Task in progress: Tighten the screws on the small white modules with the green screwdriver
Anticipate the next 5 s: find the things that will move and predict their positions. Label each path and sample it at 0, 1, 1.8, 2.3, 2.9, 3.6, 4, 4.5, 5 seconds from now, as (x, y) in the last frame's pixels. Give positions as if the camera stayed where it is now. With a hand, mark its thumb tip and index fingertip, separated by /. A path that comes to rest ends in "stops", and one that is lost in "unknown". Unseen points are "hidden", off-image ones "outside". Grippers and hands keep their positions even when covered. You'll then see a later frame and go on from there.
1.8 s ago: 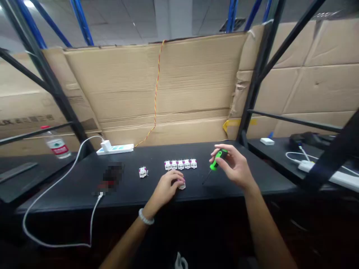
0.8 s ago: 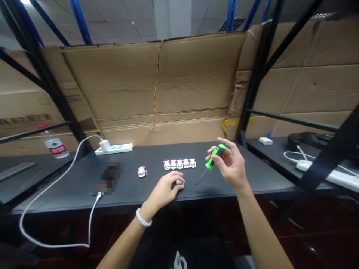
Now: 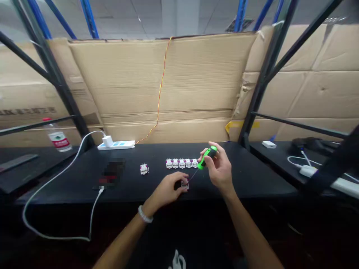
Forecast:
left hand: (187, 189)/(187, 188) (187, 189)/(188, 188) (188, 190)/(188, 189) (189, 191)/(190, 179) (191, 192)/(193, 182) stops
right hand: (205, 156)/(208, 144) (201, 159)/(205, 146) (198, 159)/(203, 147) (200, 158)/(205, 146) (207, 159)/(206, 146) (207, 157)/(203, 146) (206, 160)/(201, 147) (203, 163)/(203, 152) (201, 166)/(204, 155)

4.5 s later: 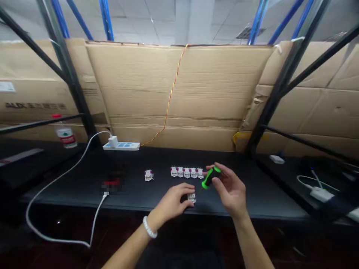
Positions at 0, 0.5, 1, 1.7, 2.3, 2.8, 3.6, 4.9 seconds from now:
right hand: (213, 178)/(213, 166) (210, 181)/(215, 170) (211, 181)/(213, 168) (212, 179)/(214, 167) (217, 178)/(215, 159) (207, 180)/(206, 162) (208, 180)/(208, 166) (203, 180)/(206, 167)

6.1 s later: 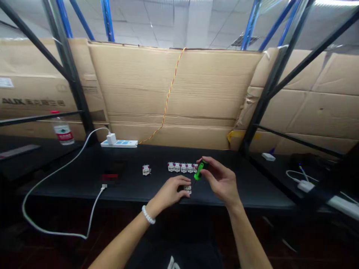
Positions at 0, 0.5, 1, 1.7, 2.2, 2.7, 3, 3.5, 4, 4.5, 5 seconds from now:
green and black screwdriver: (198, 174) (201, 174) (217, 172) (231, 170) (227, 172) (229, 172) (223, 172) (221, 174) (221, 176) (225, 176) (220, 176)
small white module: (187, 189) (188, 189) (178, 183) (166, 167) stops
small white module: (146, 170) (146, 170) (146, 170) (146, 170) (146, 170) (146, 170) (146, 170) (144, 171) (177, 190) stops
tiny silver screw: hidden hidden hidden hidden hidden hidden hidden (151, 170) (151, 170) (156, 171) (162, 172)
left hand: (191, 195)/(194, 188) (191, 195)/(194, 189) (178, 187)/(185, 180) (179, 216)/(184, 215) unknown
right hand: (201, 171)/(200, 159) (201, 165)/(205, 158) (224, 158)/(231, 153) (237, 157)/(247, 154) (230, 158)/(239, 154) (231, 159)/(240, 153) (224, 162)/(231, 153) (222, 163)/(228, 154) (223, 165)/(229, 155) (226, 164)/(232, 155) (221, 165)/(226, 156)

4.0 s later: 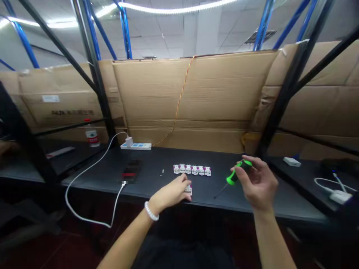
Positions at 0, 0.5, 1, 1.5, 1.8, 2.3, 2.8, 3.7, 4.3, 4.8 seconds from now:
green and black screwdriver: (232, 179) (236, 179) (231, 179) (229, 180) (230, 179) (229, 179) (228, 179) (210, 197) (212, 199) (211, 196)
tiny silver screw: (163, 171) (168, 172) (173, 173) (180, 174) (183, 179) (185, 180) hidden hidden hidden hidden
left hand: (191, 199)/(194, 188) (167, 168)/(168, 168) (162, 170)/(164, 173) (180, 175)/(179, 174) (184, 180)/(182, 179) (184, 182)/(183, 178) (187, 179)/(187, 181) (194, 186)/(189, 187) (196, 189)/(192, 189) (194, 185)/(192, 186)
right hand: (234, 168)/(240, 158) (237, 167)/(244, 158) (232, 168)/(237, 159) (231, 169)/(235, 160) (230, 169)/(234, 160) (229, 169)/(233, 160) (229, 169)/(233, 160) (198, 189)/(192, 187) (198, 192)/(193, 193) (197, 188)/(193, 190)

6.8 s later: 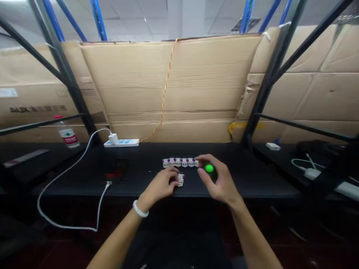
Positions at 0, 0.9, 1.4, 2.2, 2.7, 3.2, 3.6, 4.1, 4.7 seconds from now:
green and black screwdriver: (210, 170) (195, 167) (192, 168) (180, 161) (182, 163) (186, 163) stops
right hand: (200, 169)/(196, 163) (200, 158)/(202, 152) (192, 161)/(195, 150) (181, 156)/(176, 141) (183, 155)/(179, 145) (183, 158)/(182, 146) (184, 155)/(180, 144) (182, 157)/(181, 146) (191, 155)/(183, 141)

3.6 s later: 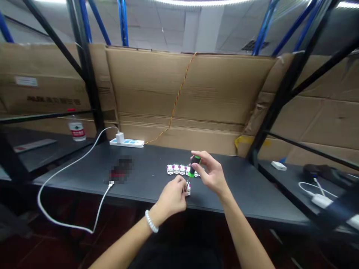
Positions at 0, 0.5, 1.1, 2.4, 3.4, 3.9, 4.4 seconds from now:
right hand: (193, 164)/(190, 152) (191, 166)/(191, 155) (200, 165)/(194, 150) (195, 167)/(195, 154) (197, 167)/(198, 153) (197, 168)/(197, 153) (193, 171)/(193, 157)

